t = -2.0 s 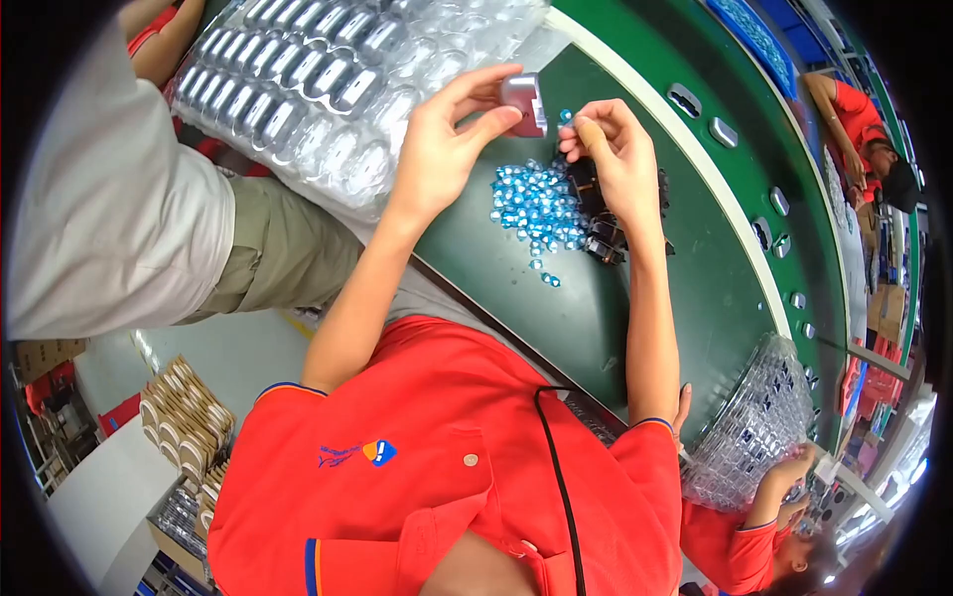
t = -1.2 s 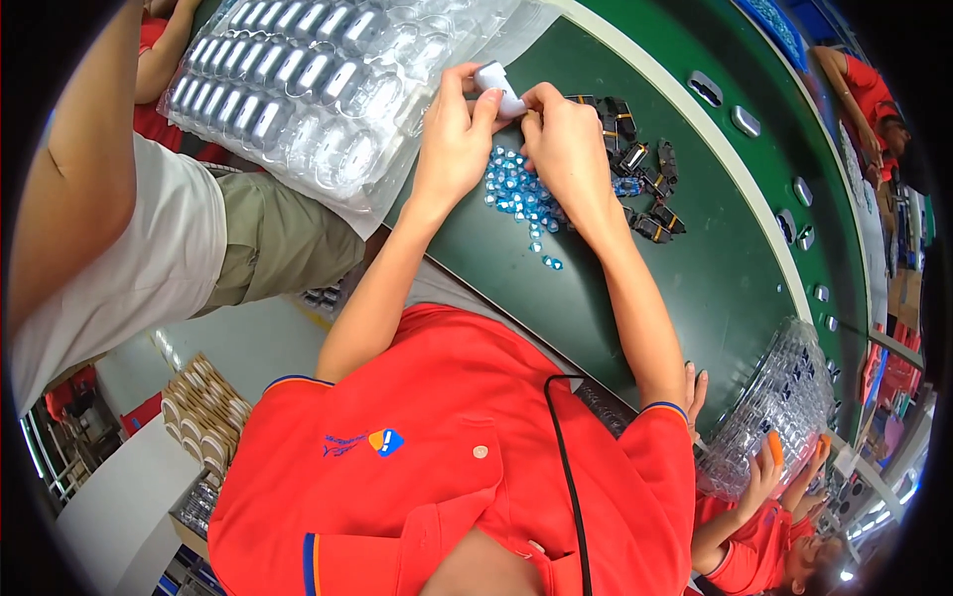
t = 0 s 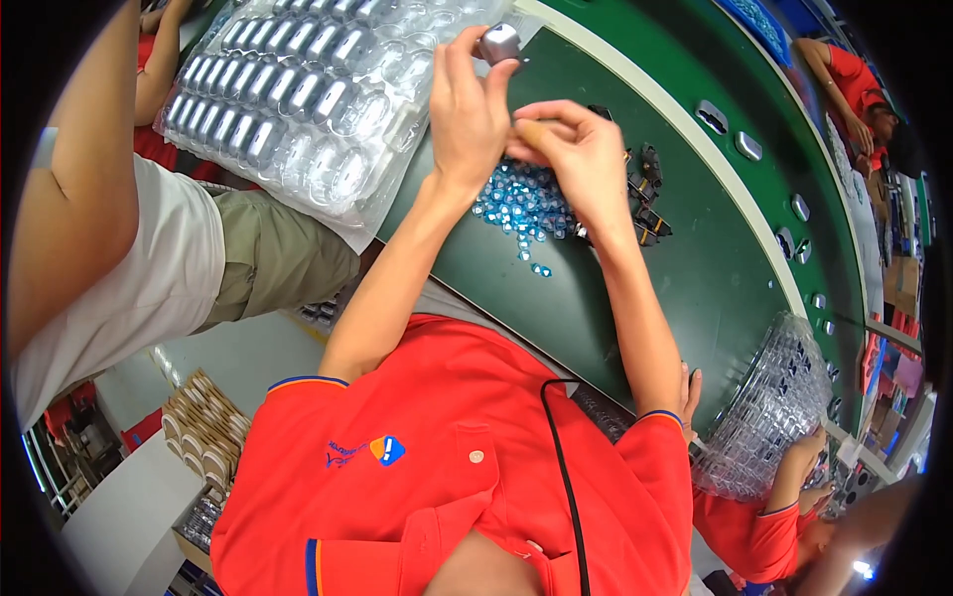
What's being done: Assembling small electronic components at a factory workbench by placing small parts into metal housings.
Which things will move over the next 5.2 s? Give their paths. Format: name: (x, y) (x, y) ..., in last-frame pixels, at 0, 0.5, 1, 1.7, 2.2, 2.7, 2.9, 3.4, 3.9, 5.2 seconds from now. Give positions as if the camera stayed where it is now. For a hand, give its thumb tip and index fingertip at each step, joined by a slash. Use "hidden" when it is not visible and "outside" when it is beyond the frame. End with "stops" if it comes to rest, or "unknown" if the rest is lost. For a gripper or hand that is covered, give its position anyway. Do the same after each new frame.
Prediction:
silver metal housing: (500, 43) (542, 124) (541, 141) (599, 202) (559, 156) (549, 143) (549, 147) (553, 172) (542, 176) (707, 177)
black plastic insert: hidden hidden hidden hidden (659, 170) (575, 151) (575, 153) (573, 178) hidden hidden
left hand: (508, 61)/(482, 33) (535, 111)/(545, 98) (540, 126)/(540, 115) (594, 228)/(621, 173) (549, 179)/(553, 141) (550, 161)/(549, 122) (552, 171)/(549, 133) (550, 189)/(552, 147) (536, 207)/(559, 155) (449, 152)/(452, 114)
right hand: (522, 122)/(516, 116) (582, 109)/(578, 94) (562, 125)/(563, 110) (614, 175)/(611, 159) (655, 178)/(661, 156) (586, 172)/(592, 130) (582, 178)/(590, 140) (580, 178)/(566, 138) (556, 188)/(528, 154) (566, 272)/(568, 261)

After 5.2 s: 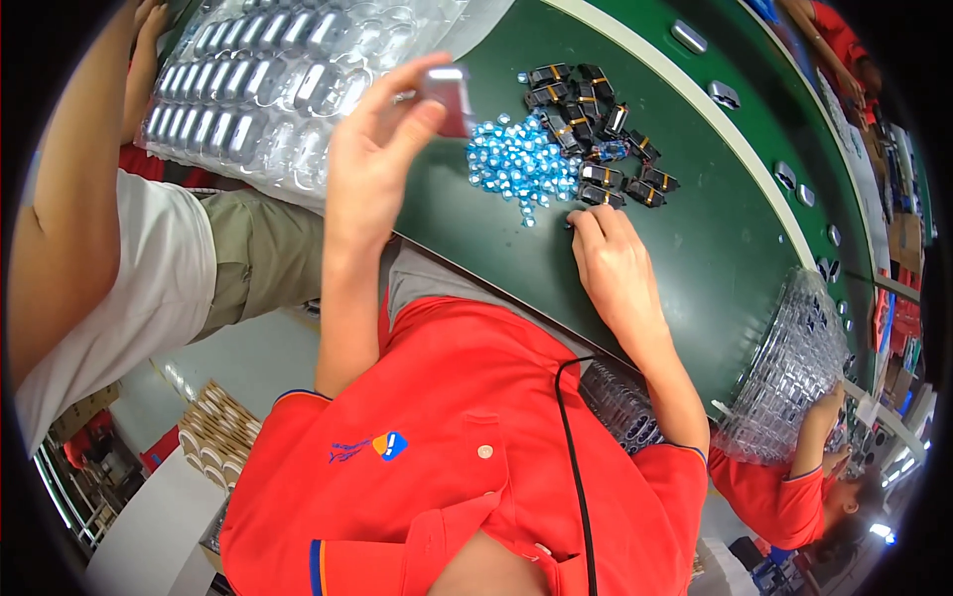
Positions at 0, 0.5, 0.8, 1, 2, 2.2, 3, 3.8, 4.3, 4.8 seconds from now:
silver metal housing: (445, 100) (609, 159) (639, 182) (672, 193) (758, 258) (755, 246) (755, 218) (724, 202) (661, 133) (704, 189)
black plastic insert: (660, 180) (660, 180) (660, 180) (660, 180) (660, 180) (660, 180) (660, 180) (660, 180) (683, 160) (609, 162)
left hand: (434, 101)/(434, 61) (544, 163)/(561, 131) (556, 178)/(581, 169) (570, 184)/(596, 181) (612, 259)/(648, 257) (609, 262)/(642, 255) (596, 194)/(623, 149) (598, 163)/(608, 118) (561, 140)/(566, 95) (590, 169)/(599, 120)
right hand: (580, 233)/(581, 221) (586, 171)/(583, 156) (587, 164)/(586, 147) (598, 163)/(594, 148) (629, 219)/(631, 203) (631, 219)/(636, 202) (616, 231)/(630, 212) (705, 200)/(703, 188) (681, 160)/(697, 156) (617, 193)/(647, 159)

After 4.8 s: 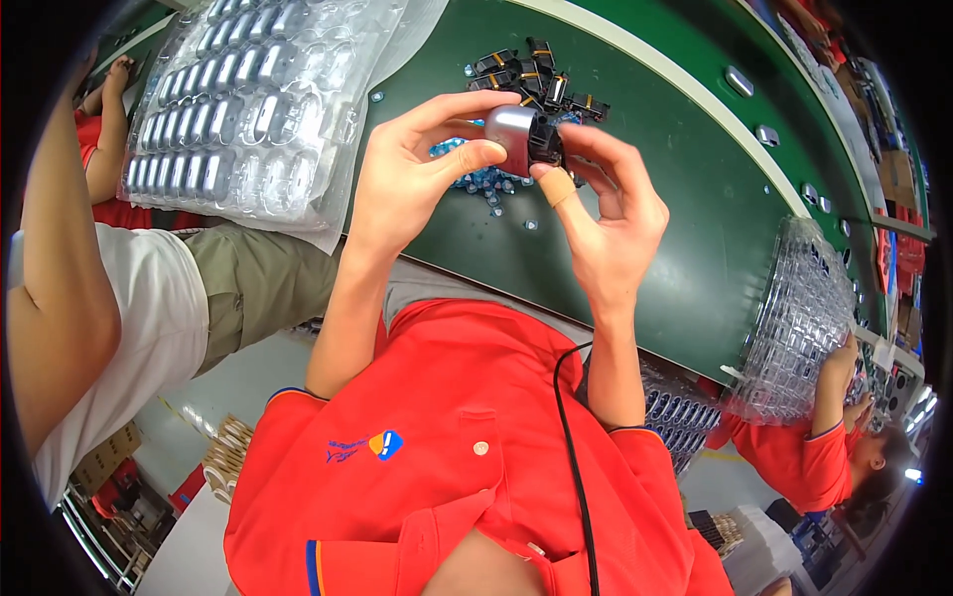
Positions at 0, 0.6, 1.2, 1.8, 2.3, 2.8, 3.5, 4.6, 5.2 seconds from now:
silver metal housing: (511, 139) (565, 186) (498, 220) (385, 234) (678, 46) (705, 85) stops
silver metal housing: (270, 118) (270, 118) (270, 118) (270, 118) (270, 113) (249, 114) (494, 162) (531, 208) (458, 124)
black plastic insert: (545, 140) (568, 158) (549, 169) hidden hidden hidden hidden hidden hidden
small blue button: (530, 225) (530, 225) (530, 225) (530, 225) (530, 225) (520, 222) (523, 163) hidden hidden
left hand: (502, 152)/(505, 101) (524, 168)/(530, 118) (508, 184)/(513, 133) (491, 240)/(514, 187) (266, 110)/(252, 87) (251, 117)/(234, 93) (470, 161)/(486, 134) (499, 219)/(527, 222) (439, 131)/(454, 95)
right hand: (541, 170)/(566, 128) (561, 187)/(592, 151) (536, 199)/(561, 160) (527, 234)/(483, 178) (680, 45)/(694, 36) (523, 227)/(522, 211) (525, 174)/(525, 151) (528, 178)/(529, 151) (588, 103)/(580, 85)

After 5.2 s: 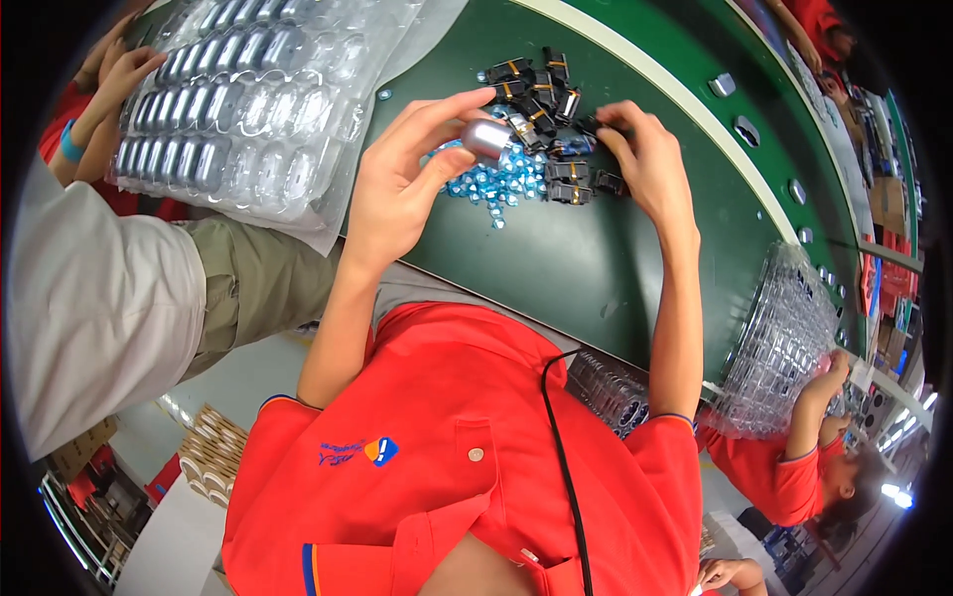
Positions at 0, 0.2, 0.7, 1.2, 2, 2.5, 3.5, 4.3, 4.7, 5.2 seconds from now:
silver metal housing: (485, 140) (472, 147) (551, 189) (522, 204) (637, 31) (731, 78) stops
silver metal housing: hidden hidden hidden hidden hidden hidden (450, 91) (493, 98) (488, 104) (462, 101)
black plastic insert: (591, 125) (613, 142) (556, 173) (535, 185) hidden hidden hidden hidden hidden hidden
left hand: (468, 148)/(489, 111) (468, 150)/(487, 111) (517, 176)/(530, 135) (498, 187)/(513, 146) (291, 52)/(274, 30) (245, 61)/(236, 46) (442, 79)/(457, 58) (494, 79)/(490, 71) (488, 89)/(491, 75) (453, 136)/(470, 89)
right hand: (610, 126)/(604, 106) (611, 171)/(617, 144) (553, 202)/(577, 165) (536, 209)/(550, 170) (635, 32)/(650, 23) (432, 90)/(431, 79) (501, 77)/(502, 63) (517, 81)/(519, 62) (517, 83)/(514, 67) (564, 41)/(545, 20)

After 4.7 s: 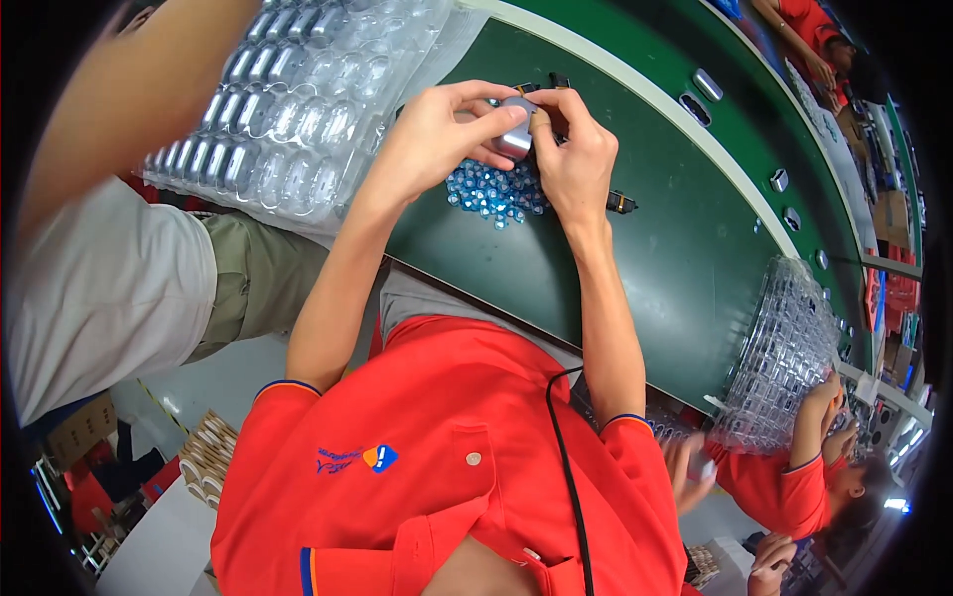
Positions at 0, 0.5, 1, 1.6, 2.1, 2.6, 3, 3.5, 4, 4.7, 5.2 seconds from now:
silver metal housing: (514, 128) (490, 120) (478, 95) (508, 118) (512, 122) (510, 124) (495, 151) (480, 190) (638, 73) (708, 109) (708, 109)
silver metal housing: hidden hidden hidden hidden hidden hidden hidden hidden hidden (308, 96) (454, 105)
black plastic insert: hidden hidden (542, 116) (535, 119) (536, 122) (534, 125) (526, 154) hidden hidden hidden hidden
left hand: (516, 116)/(517, 105) (485, 154)/(500, 115) (484, 124)/(492, 86) (501, 136)/(505, 104) (509, 138)/(514, 107) (512, 140)/(516, 109) (496, 160)/(503, 127) (479, 218)/(509, 186) (252, 74)/(245, 65) (305, 110)/(300, 72) (443, 108)/(445, 69)
right hand: (538, 112)/(536, 99) (576, 77)/(560, 58) (554, 131)/(562, 101) (537, 146)/(553, 127) (544, 144)/(557, 137) (539, 146)/(553, 138) (535, 166)/(529, 142) (498, 209)/(464, 183) (642, 69)/(649, 55) (385, 128)/(379, 112) (502, 106)/(503, 93)

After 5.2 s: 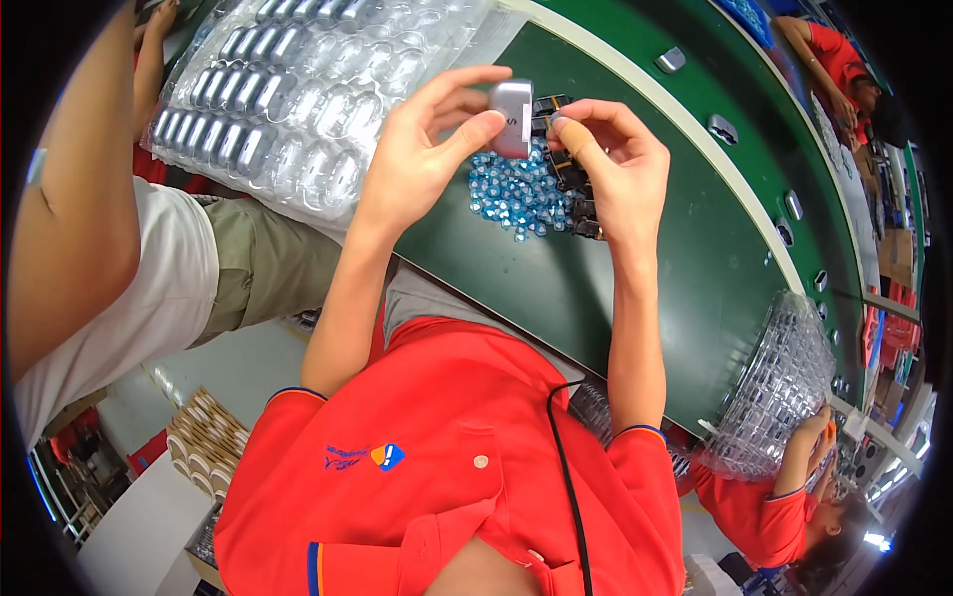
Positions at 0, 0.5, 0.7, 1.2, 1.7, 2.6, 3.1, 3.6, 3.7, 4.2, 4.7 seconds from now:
silver metal housing: (511, 118) (544, 152) (545, 160) (528, 165) (502, 82) (510, 90) (537, 143) (659, 84) (620, 77) (665, 87) (665, 87)
silver metal housing: hidden hidden hidden hidden hidden hidden hidden hidden hidden (431, 87) (485, 96)
left hand: (500, 120)/(505, 76) (538, 141)/(546, 126) (539, 150)/(546, 134) (517, 185)/(539, 149) (504, 99)/(513, 49) (508, 107)/(504, 71) (530, 176)/(549, 125) (355, 11)/(345, 3) (349, 8)/outside (420, 97)/(424, 50) (479, 108)/(485, 70)
right hand: (560, 125)/(561, 111) (572, 136)/(573, 119) (571, 143)/(565, 126) (575, 131)/(561, 114) outside (539, 118)/(547, 78) (553, 145)/(499, 120) (658, 79)/(671, 65) (604, 86)/(605, 65) (483, 161)/(484, 150) (595, 70)/(595, 73)

